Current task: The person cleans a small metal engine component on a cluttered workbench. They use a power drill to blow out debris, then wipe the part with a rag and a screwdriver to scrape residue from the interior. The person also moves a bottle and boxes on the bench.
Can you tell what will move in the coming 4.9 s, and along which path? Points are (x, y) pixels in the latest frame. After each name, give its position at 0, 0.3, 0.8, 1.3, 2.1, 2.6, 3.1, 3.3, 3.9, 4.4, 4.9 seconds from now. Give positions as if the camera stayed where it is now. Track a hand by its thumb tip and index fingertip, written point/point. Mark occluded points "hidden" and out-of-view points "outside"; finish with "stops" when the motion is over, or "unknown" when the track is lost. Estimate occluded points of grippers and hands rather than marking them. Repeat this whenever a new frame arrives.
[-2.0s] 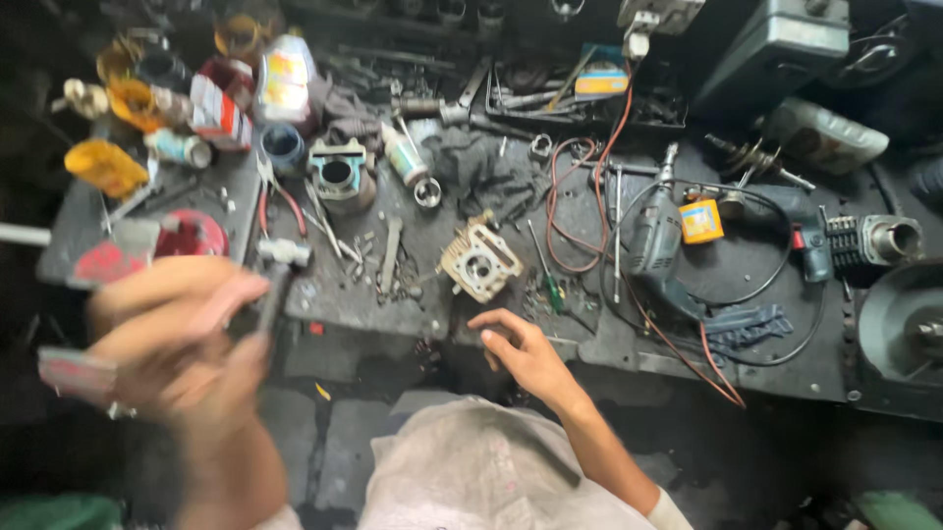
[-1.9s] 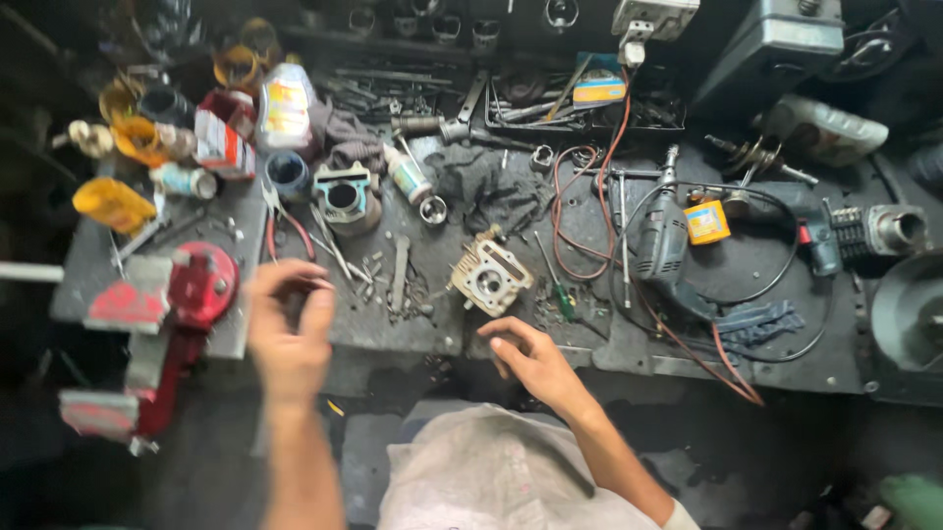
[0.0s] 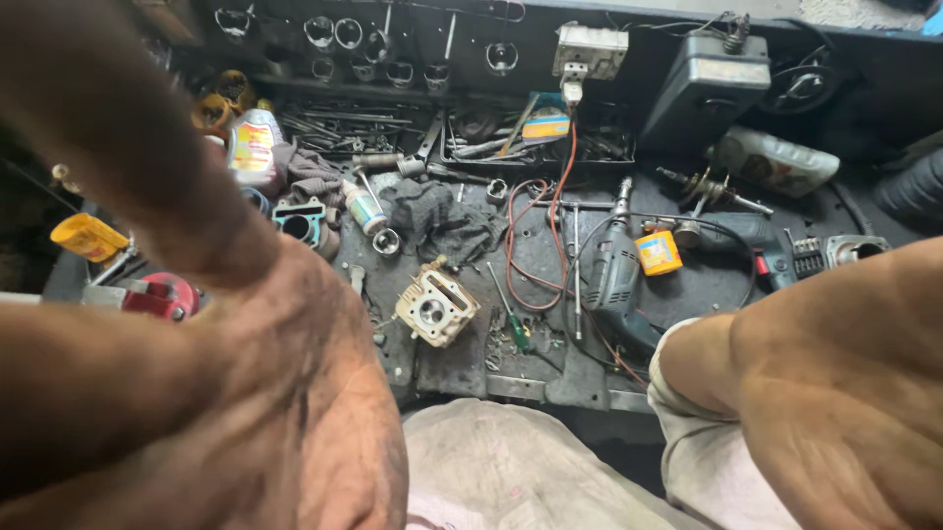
metal engine cylinder head: (436, 306) (436, 306) (438, 312) (443, 317) (449, 321) (446, 319) (457, 328) (460, 327) (449, 272) (422, 301) (417, 301)
green-handled screwdriver: (510, 314) (510, 314) (510, 314) (520, 315) (540, 317) (547, 263) (550, 263) (520, 262) stops
left hand: (430, 339)/(347, 283) (312, 270)/(262, 224) (416, 279)/(420, 268) (424, 281)/(425, 264) (437, 277)/(438, 269) (418, 275)/(421, 272) (417, 327)/(408, 313) (433, 325)/(423, 314) (423, 311)/(421, 279) (413, 337)/(398, 318) (417, 336)/(382, 266)

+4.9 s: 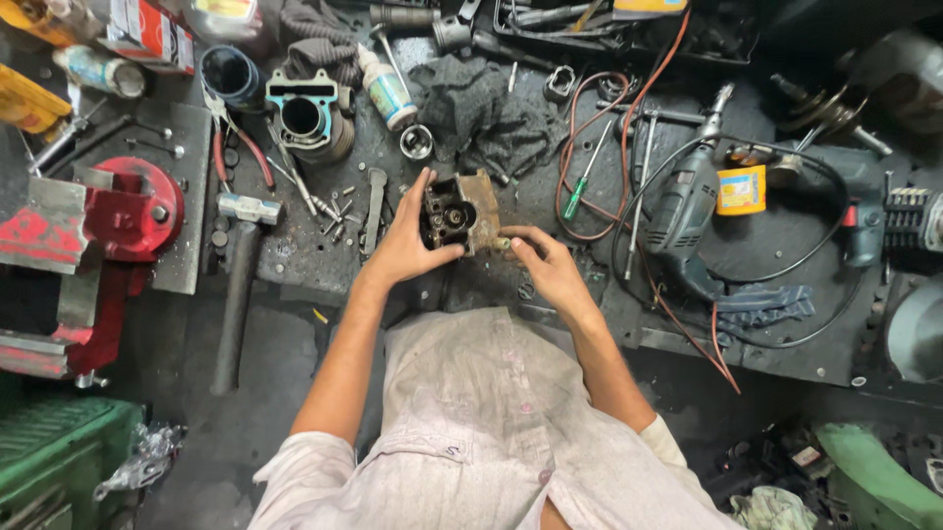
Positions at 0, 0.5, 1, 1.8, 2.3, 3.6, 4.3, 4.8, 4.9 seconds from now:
metal engine cylinder head: (461, 213) (475, 227) (468, 238) (445, 220) (451, 208) (448, 220) (457, 222) stops
gray corded power drill: (681, 205) (681, 205) (681, 205) (726, 203) (789, 375) (572, 329) (539, 314) (651, 348) (669, 350)
left hand: (461, 255)/(423, 168) (450, 260)/(467, 186) (443, 222)/(430, 186) (410, 241)/(430, 172) (441, 266)/(414, 168) (455, 274)/(396, 187) (462, 273)/(414, 184) (426, 266)/(430, 173) (418, 263)/(461, 181)
right hand: (514, 243)/(503, 233) (507, 267)/(497, 270) (662, 246)/(663, 236) (700, 271)/(739, 229) (811, 471)/(782, 409) (614, 411)/(606, 325) (578, 396)/(564, 283) (692, 447)/(662, 376) (705, 460)/(673, 388)

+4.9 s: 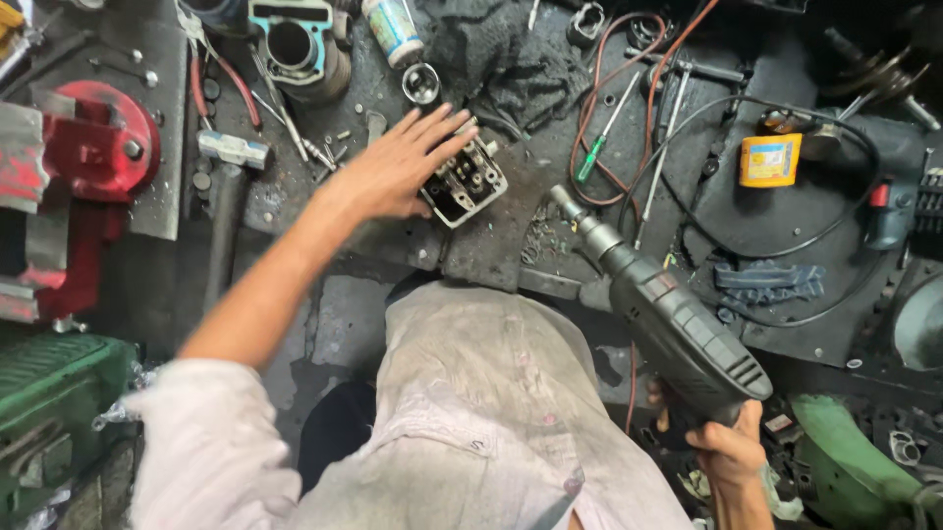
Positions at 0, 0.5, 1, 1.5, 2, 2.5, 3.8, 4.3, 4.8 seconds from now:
metal engine cylinder head: (463, 178) (491, 189) (498, 217) (476, 171) (474, 170) (470, 163) (481, 179) stops
gray corded power drill: (679, 324) (696, 342) (677, 336) (657, 342) (583, 316) (572, 290) (699, 306) (711, 189) (723, 170)
left hand: (421, 216)/(472, 127) (472, 222)/(504, 134) (474, 254)/(490, 154) (486, 222)/(429, 123) (467, 228)/(446, 120) (466, 230)/(449, 125) (464, 229)/(439, 119) (459, 224)/(430, 114) (461, 223)/(430, 113)
right hand: (702, 434)/(677, 361) (693, 440)/(688, 370) (684, 432)/(671, 368) (669, 434)/(668, 357) (624, 404)/(628, 316) (626, 388)/(605, 282) (661, 381)/(716, 316) (676, 249)/(707, 190) (671, 227)/(727, 174)

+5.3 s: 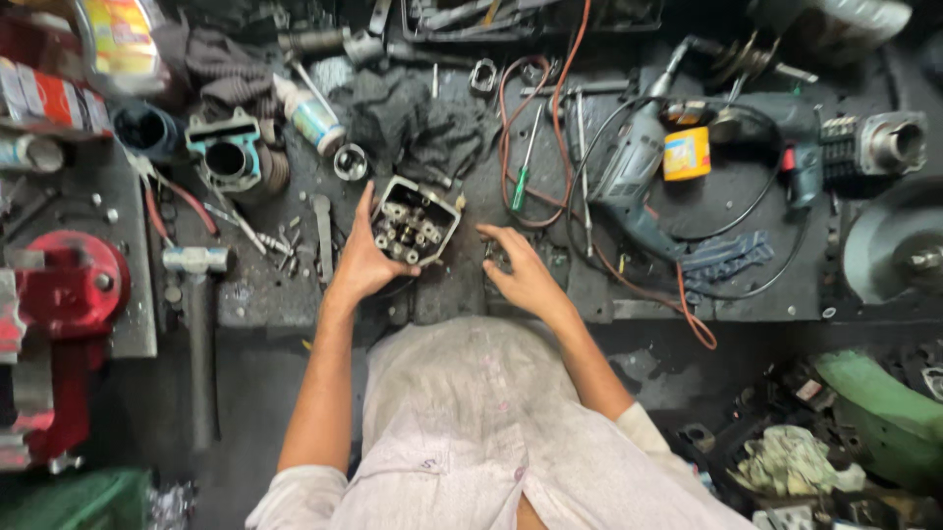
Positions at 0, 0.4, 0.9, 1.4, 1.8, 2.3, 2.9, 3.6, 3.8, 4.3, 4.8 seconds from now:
metal engine cylinder head: (414, 224) (418, 231) (413, 236) (410, 256) stops
dark gray rag: (413, 121) (413, 121) (413, 121) (413, 121) (382, 158) (538, 264) (570, 232) (431, 285) (452, 272) (566, 207) (483, 262)
left hand: (420, 274)/(366, 183) (446, 273)/(361, 215) (431, 280)/(351, 215) (414, 308)/(388, 279) (353, 235)/(361, 212) (546, 271)/(524, 221) (431, 294)/(524, 288) (329, 237)/(392, 178) (369, 307)/(410, 204) (414, 359)/(447, 237) (335, 270)/(390, 185)
right hand: (487, 266)/(483, 225) (465, 278)/(468, 218) (459, 267)/(450, 231) (443, 149)/(451, 114) (424, 225)/(412, 203) (545, 220)/(507, 202) (620, 177)/(588, 181) (422, 311)/(422, 276) (431, 288)/(440, 247) (588, 174)/(612, 153) (482, 229)/(500, 211)

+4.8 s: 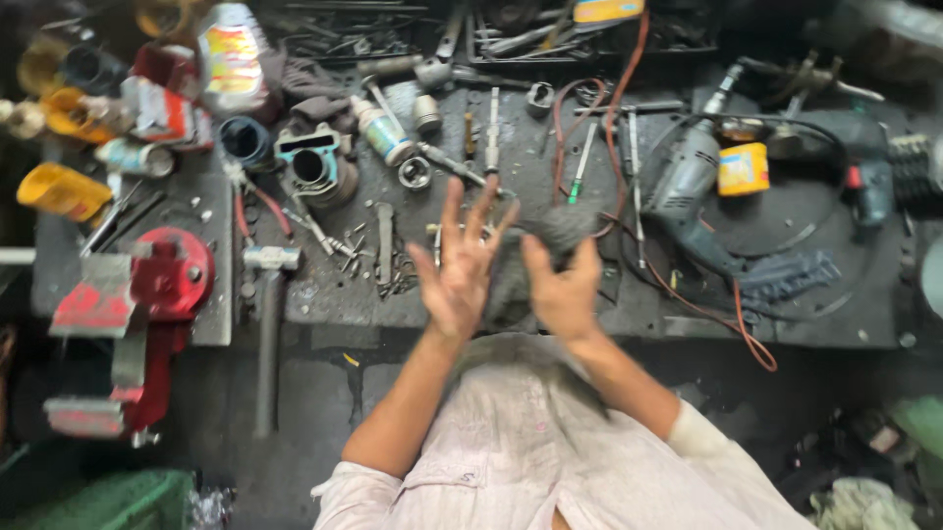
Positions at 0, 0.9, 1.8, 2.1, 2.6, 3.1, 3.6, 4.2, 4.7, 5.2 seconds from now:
dark gray rag: (542, 262) (611, 245) (622, 277) (567, 282) (538, 334) (601, 359) (597, 402) (501, 442) (440, 346) (414, 303)
left hand: (411, 256)/(461, 185) (358, 237)/(420, 180) (560, 331)/(577, 272) (498, 273)/(527, 254) (479, 337)/(479, 331) (538, 334)/(525, 316) (562, 365)/(576, 358) (502, 403)/(520, 410) (399, 326)/(414, 320) (378, 268)/(379, 251)
right hand: (543, 229)/(561, 213) (628, 223)/(654, 189) (739, 277)/(748, 242) (632, 283)/(622, 274) (535, 310)/(540, 299) (667, 387)/(670, 368) (683, 418)/(672, 390) (532, 456)/(512, 402) (486, 367)/(483, 347) (480, 309)/(479, 289)

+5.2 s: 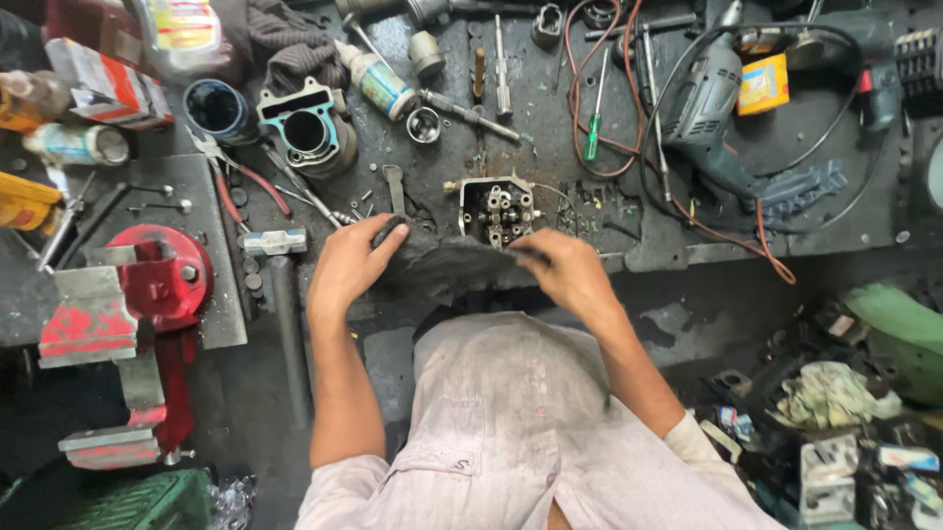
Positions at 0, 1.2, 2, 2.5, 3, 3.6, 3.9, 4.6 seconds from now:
green-handled screwdriver: (597, 113) (649, 171) (544, 315) (548, 238) (579, 313) (549, 288) (546, 282) hidden
dark gray rag: (446, 265) (432, 234) (472, 290) (439, 245) (432, 245) stops
left hand: (404, 232)/(398, 213) (495, 262)/(482, 252) (538, 328)/(533, 313) (500, 269)/(489, 265) (494, 254)/(486, 258) (498, 258)/(488, 260) (500, 261)/(486, 257) (488, 280)/(482, 274)
right hand: (519, 262)/(514, 240) (655, 188)/(642, 178) (545, 328)/(539, 304) (537, 254)/(535, 247) (575, 319)/(573, 295) (550, 301)/(550, 281) (543, 290)/(545, 272) (490, 272)/(494, 267)

